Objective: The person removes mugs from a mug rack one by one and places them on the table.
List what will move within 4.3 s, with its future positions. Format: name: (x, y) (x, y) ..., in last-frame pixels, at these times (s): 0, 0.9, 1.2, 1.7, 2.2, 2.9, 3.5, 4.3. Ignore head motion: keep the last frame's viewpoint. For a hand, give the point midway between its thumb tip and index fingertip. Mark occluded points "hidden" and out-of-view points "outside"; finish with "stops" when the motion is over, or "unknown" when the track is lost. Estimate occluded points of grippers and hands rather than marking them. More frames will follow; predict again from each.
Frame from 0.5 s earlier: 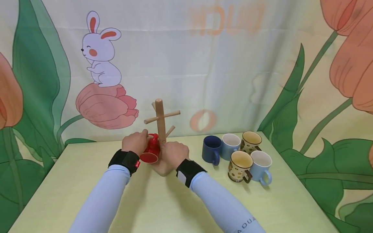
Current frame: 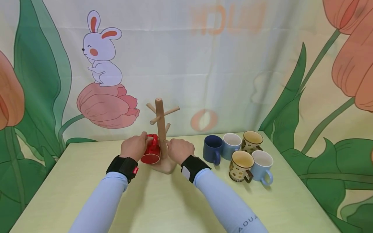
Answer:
red mug: (152, 151) (153, 155) (155, 156) (157, 157) (157, 158) (152, 157) stops
left hand: (148, 138) (149, 142) (150, 143) (151, 144) (151, 146) (140, 149) (142, 155) (148, 149)
right hand: (168, 144) (169, 140) (169, 137) (170, 136) (171, 135) (182, 156) (185, 173) (188, 173)

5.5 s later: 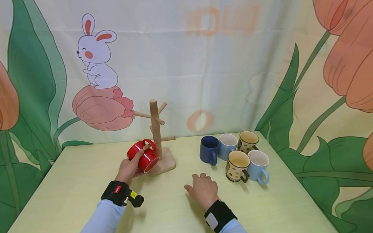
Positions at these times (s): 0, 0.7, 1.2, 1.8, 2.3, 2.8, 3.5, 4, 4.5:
red mug: (143, 157) (136, 159) (124, 149) (146, 146) (165, 157) (172, 164) (179, 170) (179, 171) (188, 167)
left hand: (141, 150) (133, 152) (121, 145) (144, 143) (162, 151) (169, 157) (174, 164) (173, 164) (151, 171)

